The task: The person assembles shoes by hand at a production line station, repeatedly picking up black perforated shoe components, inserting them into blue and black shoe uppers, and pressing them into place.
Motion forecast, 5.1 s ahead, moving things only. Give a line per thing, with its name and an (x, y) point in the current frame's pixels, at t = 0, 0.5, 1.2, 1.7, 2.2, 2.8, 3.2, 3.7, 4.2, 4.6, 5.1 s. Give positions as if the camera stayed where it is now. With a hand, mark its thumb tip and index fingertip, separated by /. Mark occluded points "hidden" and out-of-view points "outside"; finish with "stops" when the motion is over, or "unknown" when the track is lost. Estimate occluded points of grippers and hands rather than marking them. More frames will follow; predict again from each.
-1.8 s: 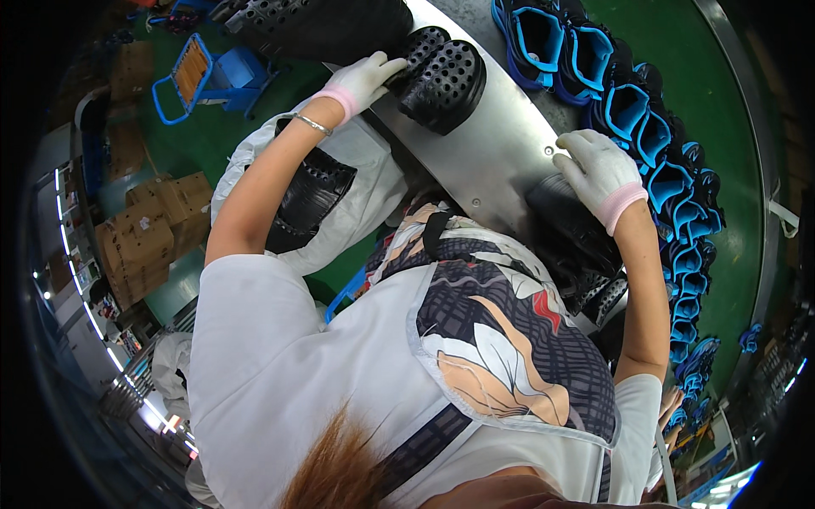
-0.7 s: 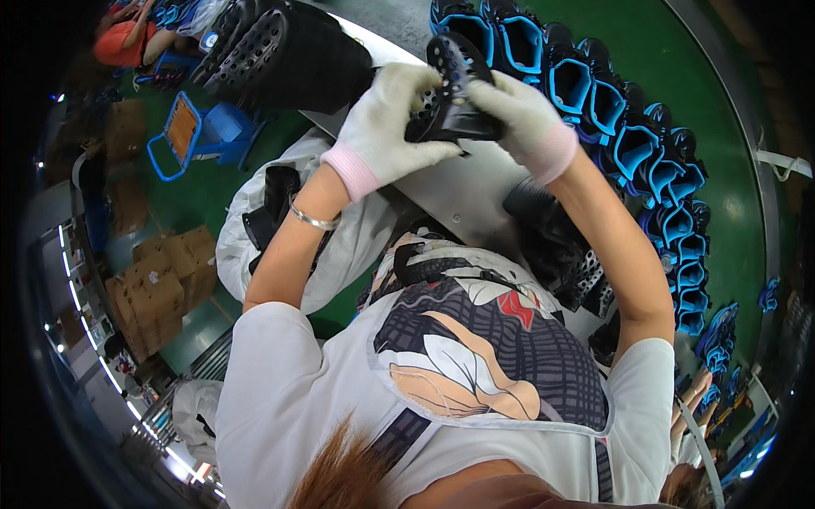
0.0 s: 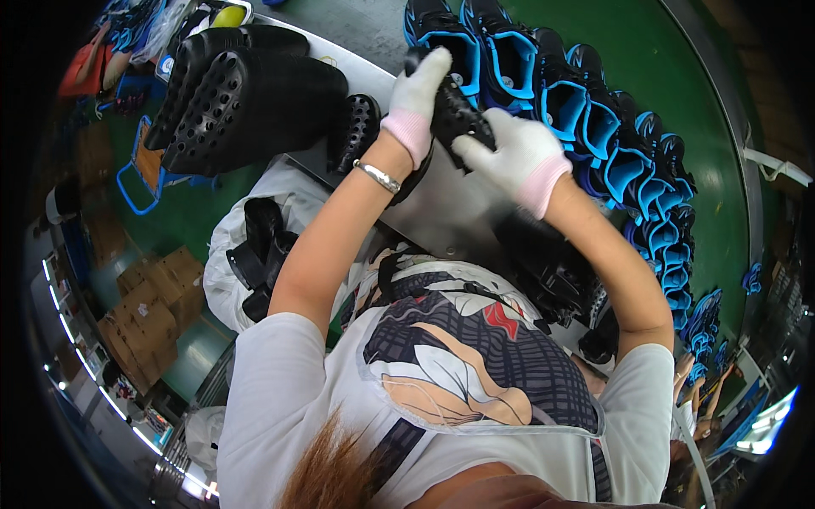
black perforated shoe insert: hidden (413, 169) (413, 169) (413, 169) (413, 169) (501, 159) (499, 163) (502, 85) hidden hidden hidden
black and blue sneaker: (443, 38) (432, 39) (434, 41) (415, 14) stops
black and blue sneaker: (504, 53) (504, 53) (504, 53) (504, 53) (504, 53) (504, 53) (504, 53) (504, 53) (488, 25) (473, 17) (476, 19)
left hand: (441, 55)/(450, 66) (462, 112)/(455, 93) (462, 106)/(454, 100) (409, 159)/(408, 138) (372, 195)/(408, 179) (502, 206)/(504, 168) (522, 161)/(564, 143) (506, 69)/(505, 86) (500, 91)/(496, 70) (499, 101)/(486, 90) (489, 94)/(478, 83)
right hand: (460, 144)/(490, 140) (445, 61)/(460, 64) (432, 45)/(445, 47) (504, 121)/(501, 100) (540, 207)/(537, 181) (526, 242)/(528, 181) (550, 168)/(529, 175) (522, 117)/(542, 126) (495, 38)/(514, 45) (463, 36)/(478, 44) (466, 27)/(472, 34)

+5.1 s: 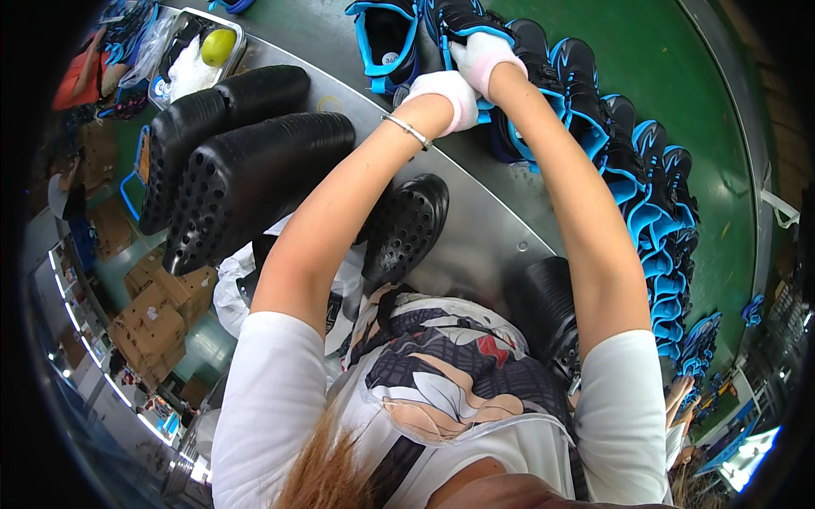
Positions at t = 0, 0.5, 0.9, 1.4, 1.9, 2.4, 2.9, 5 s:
black perforated shoe insert: hidden hidden hidden hidden hidden (593, 348) (593, 348) (598, 203)
black and blue sneaker: (386, 38) (386, 38) (386, 38) (386, 38) outside outside outside hidden
black and blue sneaker: (461, 36) (460, 47) (452, 45) (455, 37) (447, 20) outside outside hidden
black and blue sneaker: (530, 89) (530, 89) (530, 89) (530, 89) (530, 89) (530, 89) (513, 53) outside
black and blue sneaker: (579, 99) (579, 99) (579, 99) (579, 99) (579, 99) (579, 99) (539, 68) outside
black and blue sneaker: hidden (613, 136) (613, 136) (613, 136) (613, 136) (613, 136) (613, 136) (568, 144)
black and blue sneaker: hidden hidden hidden hidden (653, 170) (653, 170) (623, 165) (625, 182)
black and blue sneaker: hidden hidden hidden hidden hidden (678, 186) (662, 184) (681, 234)
left hand: (475, 120)/(466, 106) (458, 54)/(424, 37) (446, 39)/(429, 41) (460, 19)/outside (430, 21)/outside outside (520, 95)/(486, 81) (595, 135)/(592, 104)
right hand: (450, 45)/(459, 51) (466, 64)/(490, 45) (471, 50)/(481, 42) (477, 38)/(481, 29) (462, 37)/(473, 21) (638, 199)/(648, 202) (625, 179)/(640, 173) (611, 223)/(617, 220)

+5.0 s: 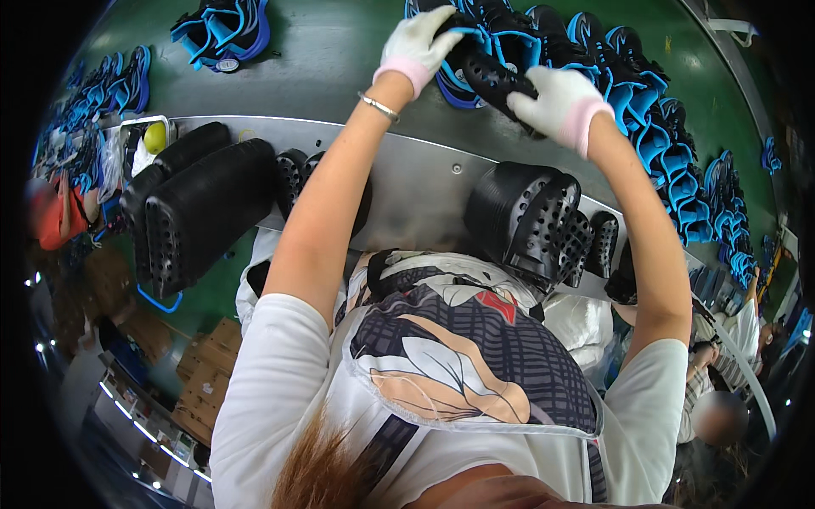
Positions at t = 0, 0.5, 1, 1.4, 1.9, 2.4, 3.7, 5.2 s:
black perforated shoe insert: hidden hidden hidden hidden hidden hidden (549, 231) (533, 203)
black and blue sneaker: (452, 57) (443, 32) (439, 39) (399, 29) (287, 38) stops
black and blue sneaker: (509, 38) (509, 38) (509, 38) (509, 38) (509, 38) (509, 38) (459, 15) (343, 22)
left hand: (460, 32)/(446, 10) (449, 36)/(437, 34) (479, 95)/(470, 81) (412, 77)/(405, 56) (555, 188)/(561, 155) (529, 180)/(535, 145) (488, 86)/(480, 59) (462, 162)/(455, 139)
right hand: (516, 97)/(533, 95) (452, 59)/(469, 56) (417, 32)/(431, 35) (616, 170)/(614, 160) (528, 280)/(557, 252) (540, 286)/(567, 267) (475, 35)/(497, 41) (537, 273)/(558, 248)

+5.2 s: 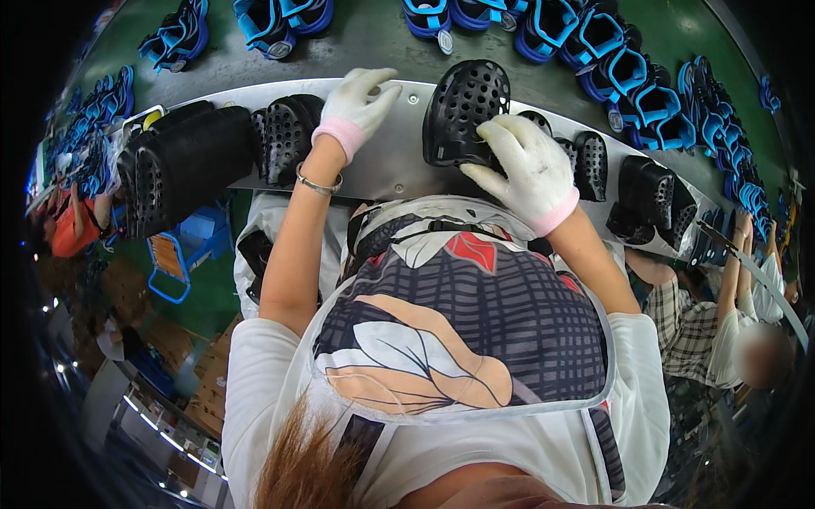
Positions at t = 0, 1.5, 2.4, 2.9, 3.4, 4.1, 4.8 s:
black perforated shoe insert: hidden (484, 125) (484, 125) (475, 112) (407, 85) outside hidden
black and blue sneaker: (428, 15) (428, 15) (428, 15) (428, 15) (428, 15) outside outside
black and blue sneaker: (475, 11) outside (448, 12) outside stops
left hand: (395, 89)/(390, 74) (472, 31)/(480, 23) (463, 32)/(461, 16) (417, 73)/(412, 49) (360, 40)/(428, 36) (379, 35)/(375, 18) (405, 35)/(396, 39)
right hand: (474, 170)/(485, 135) outside (498, 45)/(502, 41) (482, 170)/(503, 130) (458, 151)/(460, 78) (390, 5)/(416, 4) (386, 5)/(390, 7)

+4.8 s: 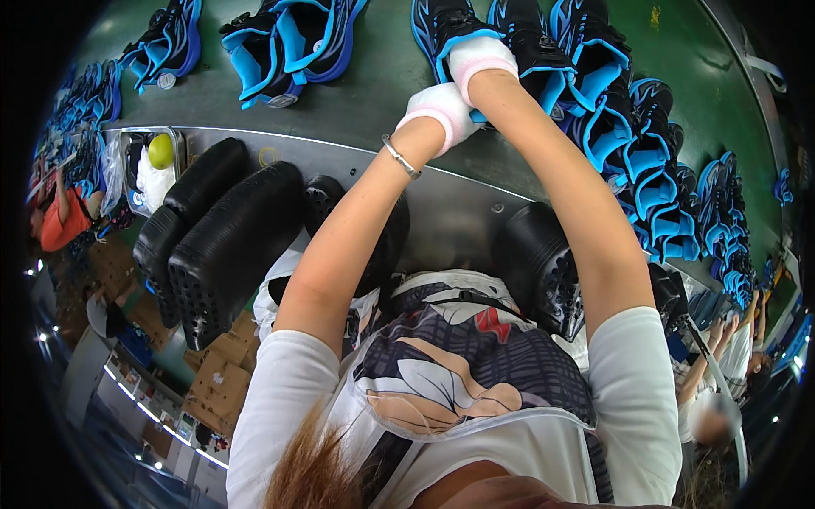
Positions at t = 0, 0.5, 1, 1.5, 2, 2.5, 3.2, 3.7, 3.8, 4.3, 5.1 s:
black perforated shoe insert: (558, 286) (558, 286) (558, 286) (558, 286) (558, 286) (579, 298) (569, 204) hidden hidden hidden hidden
black and blue sneaker: (453, 45) (395, 17) (348, 16) stops
black and blue sneaker: (532, 51) (511, 76) (448, 17) (406, 20) stops
black and blue sneaker: (591, 53) (591, 53) (591, 53) (557, 125) (552, 125) (574, 172) (574, 172) (542, 101) (537, 93) (535, 83) (429, 6)
black and blue sneaker: hidden hidden hidden (645, 195) (645, 195) (645, 195) (645, 195) (645, 195) (645, 195) (645, 195) (542, 100)
left hand: (480, 113)/(464, 108) (424, 68)/(424, 38) (488, 66)/(494, 37) (566, 174)/(556, 148) (561, 75)/(546, 72) (576, 143)/(567, 111) (568, 150)/(562, 152) (548, 188)/(545, 163) (551, 181)/(537, 162) (543, 166)/(529, 153) outside
right hand: (464, 65)/(465, 64) (522, 72)/(534, 71) (602, 156)/(609, 145) (600, 282)/(609, 258) (555, 320)/(582, 296) (569, 335)/(595, 315) (585, 254)/(606, 231) (551, 128)/(560, 129) (534, 121)/(542, 122) (536, 98)/(539, 95) (524, 98)/(529, 96)

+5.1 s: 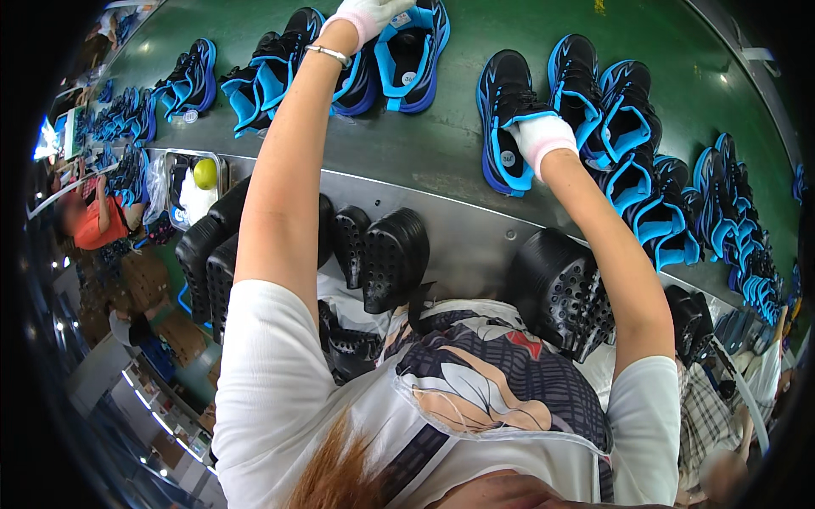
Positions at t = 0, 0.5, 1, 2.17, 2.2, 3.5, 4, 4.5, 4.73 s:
black perforated shoe insert: (572, 295) (572, 295) (572, 295) (572, 295) (572, 295) (565, 190) hidden hidden hidden
black and blue sneaker: (411, 53) (437, 51) (437, 51) hidden hidden hidden hidden hidden hidden
black and blue sneaker: (509, 121) (523, 115) (499, 94) (426, 89) stops
black and blue sneaker: (574, 89) (574, 89) (574, 89) (574, 89) (574, 89) (538, 151) (545, 136) (536, 114) (522, 109)
left hand: (402, 16)/(407, 11) (519, 151)/(507, 134) (470, 78)/(456, 77) (536, 217)/(533, 188) (534, 220)/(532, 191) (540, 129)/(541, 101) (552, 132)/(538, 119) (548, 191)/(531, 173) (528, 177)/(516, 156)
right hand: (509, 125)/(516, 124) (516, 138)/(515, 131) (593, 206)/(611, 195) (570, 348)/(593, 327) (569, 348)/(591, 328) (582, 213)/(596, 219) (552, 146)/(557, 140) (528, 126)/(533, 128) (511, 131)/(511, 122)

